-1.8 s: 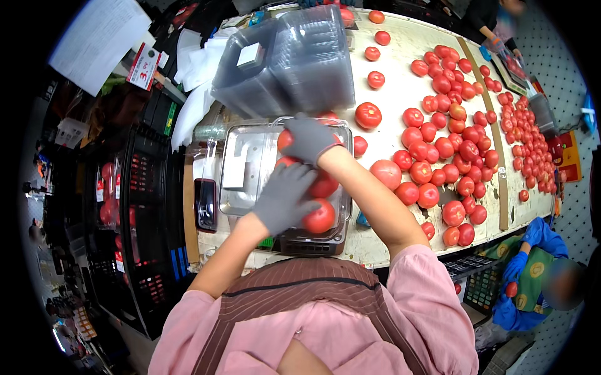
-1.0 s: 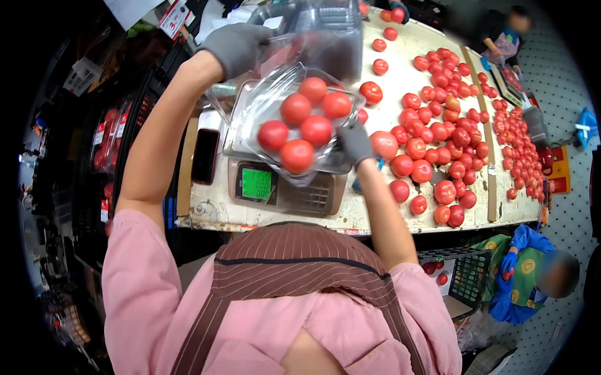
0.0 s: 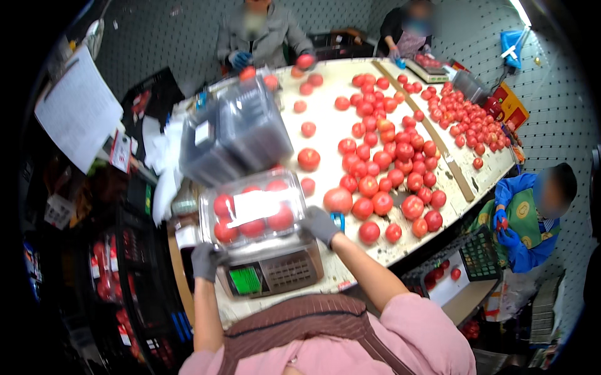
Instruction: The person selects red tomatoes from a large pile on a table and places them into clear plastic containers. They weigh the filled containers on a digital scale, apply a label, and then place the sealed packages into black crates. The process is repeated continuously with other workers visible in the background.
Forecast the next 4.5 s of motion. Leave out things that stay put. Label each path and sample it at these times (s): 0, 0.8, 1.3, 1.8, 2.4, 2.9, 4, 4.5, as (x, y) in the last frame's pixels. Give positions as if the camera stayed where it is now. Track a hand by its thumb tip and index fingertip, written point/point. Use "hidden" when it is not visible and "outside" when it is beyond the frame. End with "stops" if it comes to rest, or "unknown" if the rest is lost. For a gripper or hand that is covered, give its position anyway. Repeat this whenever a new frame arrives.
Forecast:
clear plastic clamshell container: (254, 210) (255, 208) (255, 208) (255, 208) (255, 208) (251, 213) (298, 253) (260, 258)
left hand: (209, 244)/(212, 245) (229, 251)/(237, 258) (328, 230)/(338, 245) (337, 247)/(337, 250) (260, 223)/(254, 214) (252, 195)/(239, 186) (275, 248)/(293, 239) (229, 285)/(247, 271)
right hand: (299, 220)/(304, 218) (358, 212)/(358, 208) (335, 231)/(334, 235) (334, 287)/(336, 291) (270, 272)/(271, 273) (260, 254)/(264, 254) (316, 259)/(315, 260) (323, 247)/(316, 233)

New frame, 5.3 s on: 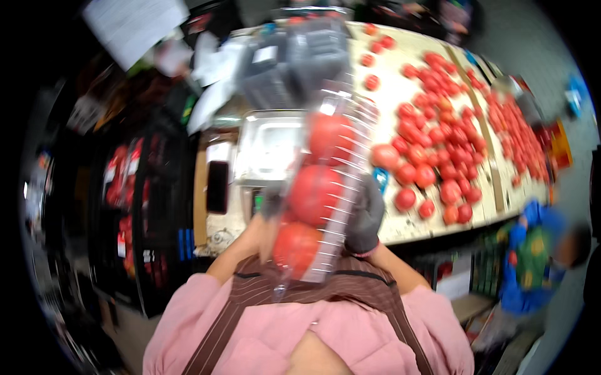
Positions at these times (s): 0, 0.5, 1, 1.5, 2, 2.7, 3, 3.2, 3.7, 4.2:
clear plastic clamshell container: (319, 192) (165, 158) (109, 242) (123, 226) stops
clear plastic clamshell container: hidden hidden hidden hidden (331, 47) (322, 38) (292, 91) (315, 131) (317, 148) (318, 150)
white liner sheet: hidden hidden hidden hidden hidden (223, 86) (229, 97) (231, 94) (283, 102) (314, 154)
left hand: (286, 172)/(306, 166) (142, 194)/(148, 167) (94, 251)/(97, 227) (136, 230)/(122, 208) (115, 209)/(103, 188) (220, 104)/(215, 95) (220, 109)/(219, 110) (217, 99)/(216, 101) (281, 102)/(282, 97) (324, 151)/(317, 127)
right hand: (344, 190)/(346, 188) (278, 186)/(281, 180) (243, 210)/(245, 207) (245, 205)/(247, 199) (329, 67)/(328, 60) (346, 37)/(346, 35) (356, 125)/(348, 117) (343, 186)/(336, 179) (320, 194)/(316, 185) (365, 172)/(369, 164)

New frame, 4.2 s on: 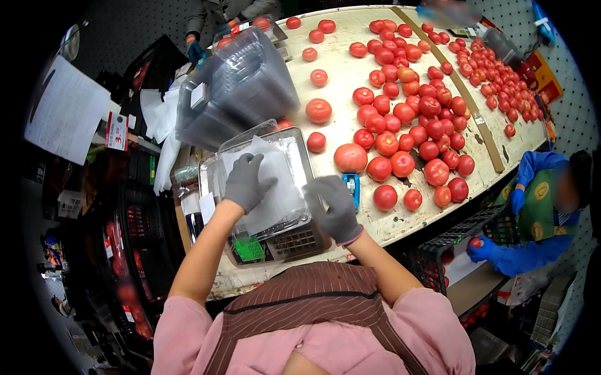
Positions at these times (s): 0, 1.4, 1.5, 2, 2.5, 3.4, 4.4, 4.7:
white liner sheet: (266, 186) (268, 193) (268, 192) (266, 204) stops
red tomato: hidden (341, 115) (339, 119) (239, 162) (239, 168) (246, 157) (237, 159) (237, 159)
red tomato: hidden hidden hidden hidden hidden (232, 161) (250, 186) (250, 187)
red tomato: hidden hidden hidden hidden hidden hidden (313, 108) (259, 171)
left hand: (273, 180)/(259, 158) (274, 200)/(262, 174) (272, 192)/(261, 168) (251, 174)/(242, 146) (241, 177)/(238, 150) (231, 159)/(240, 146) (253, 201)/(246, 174) (254, 201)/(246, 175)
right hand: (310, 198)/(310, 189) (352, 110)/(340, 110) (351, 113)/(335, 113) (259, 196)/(252, 172) (319, 112)/(317, 103) (357, 125)/(362, 111) (309, 119)/(309, 96) (268, 181)/(261, 153)

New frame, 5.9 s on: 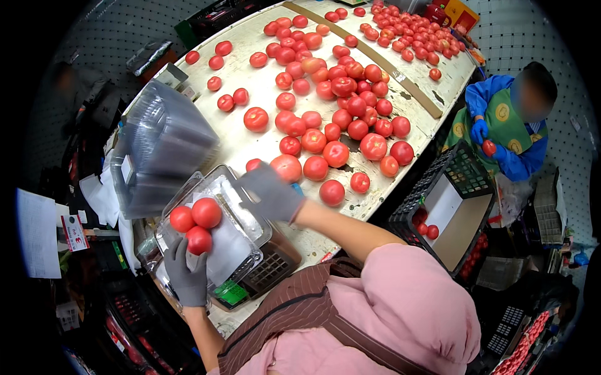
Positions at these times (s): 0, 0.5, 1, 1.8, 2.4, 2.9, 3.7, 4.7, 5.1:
red tomato: (295, 127) (295, 127) (295, 127) (287, 104) (222, 236) stops
red tomato: (314, 141) (314, 141) (314, 141) (314, 141) (314, 141) (314, 141) (191, 253) (215, 268) (215, 268)
left hand: (203, 256)/(186, 240) (216, 259)/(206, 244) (205, 276)/(193, 263) (190, 285)/(176, 276) (204, 246)/(192, 232) (190, 260)/(183, 255) (181, 264)/(176, 234) (139, 303)/(124, 294) (160, 286)/(149, 282)
right hand: (243, 209)/(237, 189) (307, 147)/(308, 132) (301, 156)/(306, 137) (271, 116)/(283, 101) (225, 239)/(215, 215) (312, 161)/(319, 147) (208, 275)/(183, 232) (258, 197)/(253, 172) (256, 197)/(253, 179)

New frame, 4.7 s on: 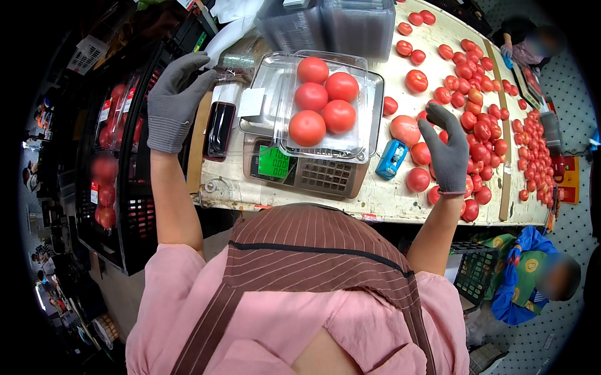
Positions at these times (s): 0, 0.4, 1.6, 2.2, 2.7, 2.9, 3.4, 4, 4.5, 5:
clear plastic clamshell container: (323, 105) (323, 105) (315, 88) stops
left hand: (210, 74)/(204, 54) (218, 96)/(210, 85) (251, 110)/(246, 99) (242, 118)/(242, 118) (242, 114)/(241, 114) (254, 131)/(260, 135) (376, 150)/(379, 173) (379, 179)/(378, 181) (325, 112)/(326, 106) (305, 79)/(288, 71)
right hand: (421, 124)/(431, 108) (399, 122)/(403, 111) (361, 114)/(361, 114) (357, 116)/(354, 106) (356, 112)/(360, 99) (399, 135)/(397, 130) (387, 162)/(383, 165) (357, 217)/(357, 219) (313, 174)/(314, 179) (306, 139)/(308, 144)

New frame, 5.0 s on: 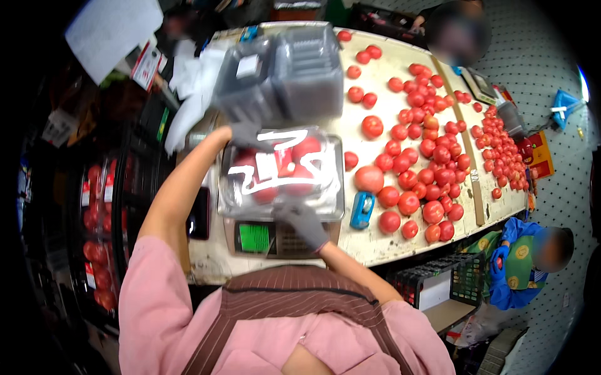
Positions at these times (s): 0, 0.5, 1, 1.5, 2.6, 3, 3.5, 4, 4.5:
clear plastic clamshell container: (279, 166) (287, 161) (306, 214) (76, 221) (136, 275) stops
black plastic crate: (108, 230) (108, 230) (108, 230) (108, 230) (102, 257) (97, 269) (85, 313) (107, 300) (98, 270)
left hand: (270, 154)/(254, 145) (241, 185)/(267, 169) (251, 222)/(273, 207) (71, 266)/(73, 238) (111, 326)/(110, 325) (108, 319)/(113, 318) (76, 331)/(82, 331) (84, 332)/(88, 335) (66, 296)/(70, 300)
right hand: (281, 214)/(284, 217) (348, 212)/(346, 216) (306, 217)/(303, 212) (248, 232)/(255, 239) (149, 302)/(132, 292) (145, 297)/(137, 295) (120, 348)/(114, 345) (112, 228)/(111, 201) (131, 210)/(134, 206)

